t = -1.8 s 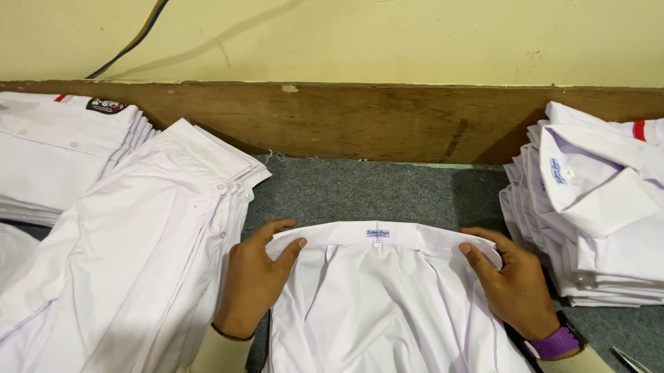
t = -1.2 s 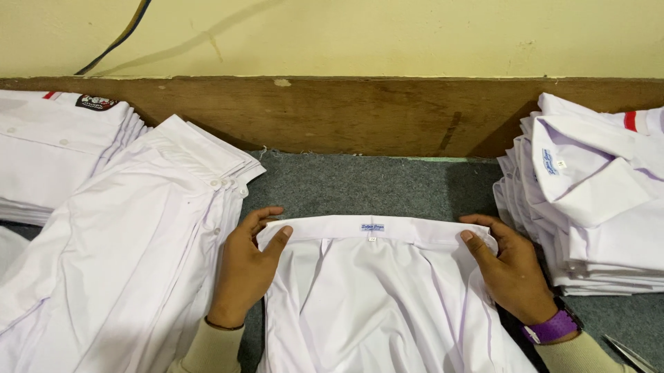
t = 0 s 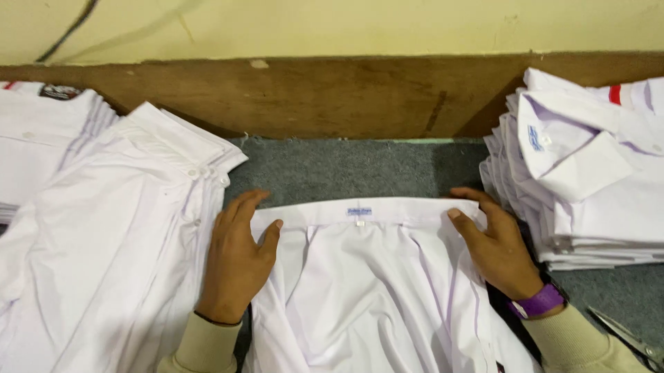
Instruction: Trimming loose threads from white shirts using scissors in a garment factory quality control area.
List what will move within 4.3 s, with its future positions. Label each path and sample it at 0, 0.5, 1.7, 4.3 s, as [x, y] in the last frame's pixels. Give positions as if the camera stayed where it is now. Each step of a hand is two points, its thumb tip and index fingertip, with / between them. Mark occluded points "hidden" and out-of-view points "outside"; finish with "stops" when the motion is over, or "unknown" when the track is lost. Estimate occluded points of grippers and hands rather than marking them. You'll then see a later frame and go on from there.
white collared shirt: [368, 295] [394, 337] outside outside
left hand: [275, 222]/[268, 196] [356, 233]/[345, 186] [529, 305]/[542, 288] [204, 299]/[207, 316]
right hand: [455, 212]/[452, 193] [466, 252]/[473, 207] [556, 318]/[565, 262] outside/[649, 295]

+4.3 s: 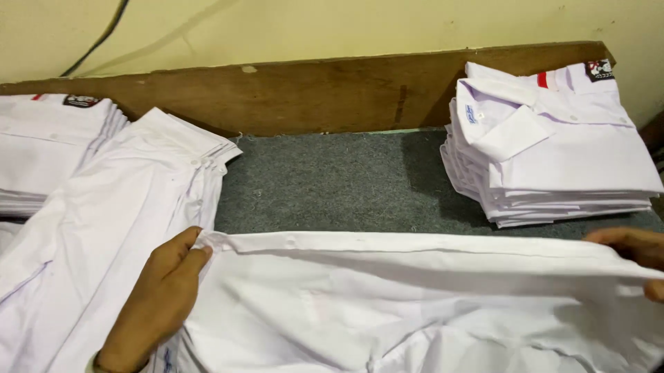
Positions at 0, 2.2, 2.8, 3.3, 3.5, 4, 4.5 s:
white collared shirt: [415, 316] [415, 290] [369, 267] [374, 268] [371, 269] [358, 272] [351, 274]
red-handled scissors: hidden hidden [388, 205] [379, 217] [379, 218] [380, 227] [375, 244]
left hand: [207, 249]/[210, 263] [413, 306]/[402, 244] [327, 226]/[336, 222] [329, 231]/[336, 217] [327, 229]/[339, 216] [294, 232]/[298, 236] [294, 229]/[300, 237]

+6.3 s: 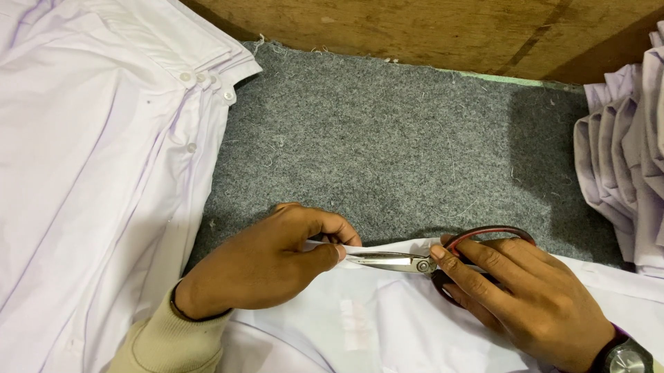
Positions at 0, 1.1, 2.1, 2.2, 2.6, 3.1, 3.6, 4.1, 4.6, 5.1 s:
red-handled scissors: [434, 266] [430, 269] [427, 272] [427, 272] [425, 275] [423, 275] [467, 226] [438, 262] [431, 266] [438, 261]
left hand: [342, 248]/[356, 263] [329, 250]/[363, 261] [331, 257]/[363, 273] [331, 255]/[364, 270] [332, 254]/[364, 269] [331, 255]/[364, 271] [351, 269]/[355, 252] [350, 246]/[352, 252] [352, 248]/[355, 253] [350, 252]/[355, 231]
right hand: [444, 291]/[435, 254] [443, 292]/[435, 255] [444, 299]/[431, 259] [446, 301]/[432, 259] [446, 304]/[430, 261] [448, 307]/[429, 263] [471, 264]/[475, 215] [449, 291]/[443, 249] [441, 294]/[435, 253] [450, 289]/[442, 249]

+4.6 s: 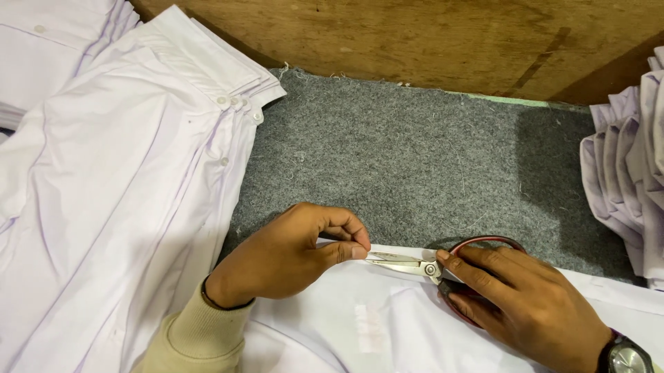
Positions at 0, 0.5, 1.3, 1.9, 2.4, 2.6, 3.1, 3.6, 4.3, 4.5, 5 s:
red-handled scissors: [439, 271] [446, 267] [446, 265] [450, 260] [444, 261] [444, 259] [443, 263] [443, 261] [437, 262] stops
left hand: [365, 251]/[367, 255] [363, 254]/[367, 236] [367, 253]/[366, 239] [355, 243]/[363, 239] [359, 231]/[353, 234] [360, 231]/[356, 235] [359, 238]/[362, 238] [360, 237]/[363, 237] [363, 234]/[363, 235] stops
right hand: [450, 299]/[443, 259] [458, 294]/[449, 256] [461, 290]/[453, 255] [460, 283]/[457, 251] [453, 287]/[447, 250] [454, 287]/[446, 248] [451, 288]/[445, 248] [450, 289]/[447, 249] [442, 285]/[442, 248] [443, 284]/[444, 248] [437, 286]/[437, 249]

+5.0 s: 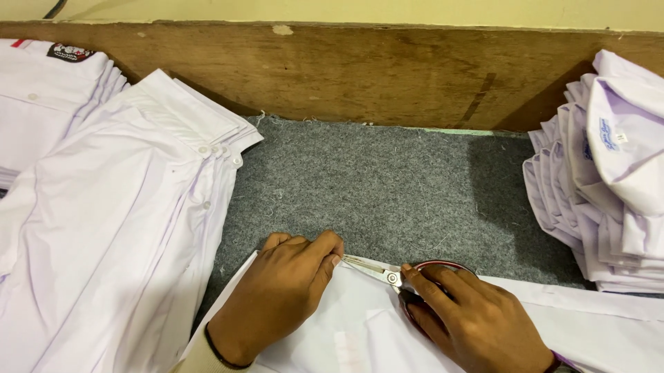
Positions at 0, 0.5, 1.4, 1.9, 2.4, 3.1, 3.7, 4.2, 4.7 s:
white collared shirt: [379, 335] [367, 335] [364, 330] [363, 331] [363, 336] [375, 330] [377, 331] [373, 327] [358, 327]
red-handled scissors: [402, 282] [395, 278] [392, 277] [391, 278] [395, 276] [402, 280] [408, 284] [415, 289] [389, 327]
left hand: [334, 257]/[334, 260] [330, 259]/[332, 263] [329, 257]/[331, 260] [329, 256]/[332, 258] [331, 260]/[332, 256] [337, 273]/[332, 247] [339, 268]/[333, 259] [328, 261]/[327, 262] [327, 261]/[316, 274]
right hand: [407, 305]/[403, 270] [404, 302]/[399, 267] [400, 301]/[394, 264] [401, 302]/[394, 265] [405, 303]/[397, 263] [407, 301]/[405, 265] [414, 302]/[412, 270] [422, 322]/[418, 276] [412, 332]/[383, 342]

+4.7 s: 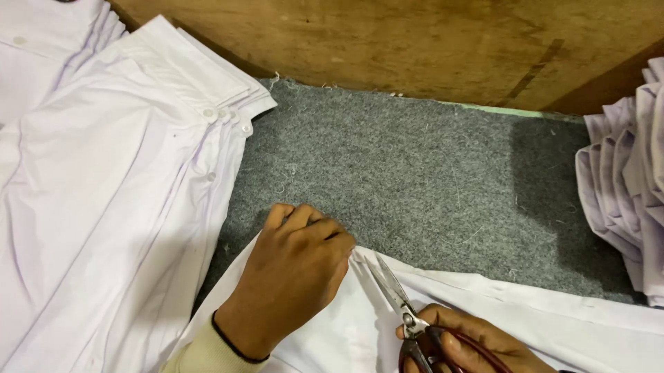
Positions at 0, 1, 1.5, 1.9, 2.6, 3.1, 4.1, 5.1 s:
white collared shirt: [379, 326] [386, 334] [389, 338] [390, 337] stops
red-handled scissors: [413, 327] [414, 331] [414, 332] [416, 335] [426, 341] stops
left hand: [346, 250]/[334, 264] [347, 251]/[339, 258] [353, 261]/[353, 262] [363, 266]/[360, 266] [370, 273]/[373, 265] [371, 273]/[374, 268] [374, 275]/[374, 269] [377, 279]/[378, 274]
right hand: [440, 337]/[404, 342] [442, 342]/[417, 358] [444, 344]/[411, 355] [453, 354]/[406, 354] [473, 356]/[403, 355] [472, 358]/[401, 357] [470, 357]/[404, 355] [467, 353]/[402, 353]

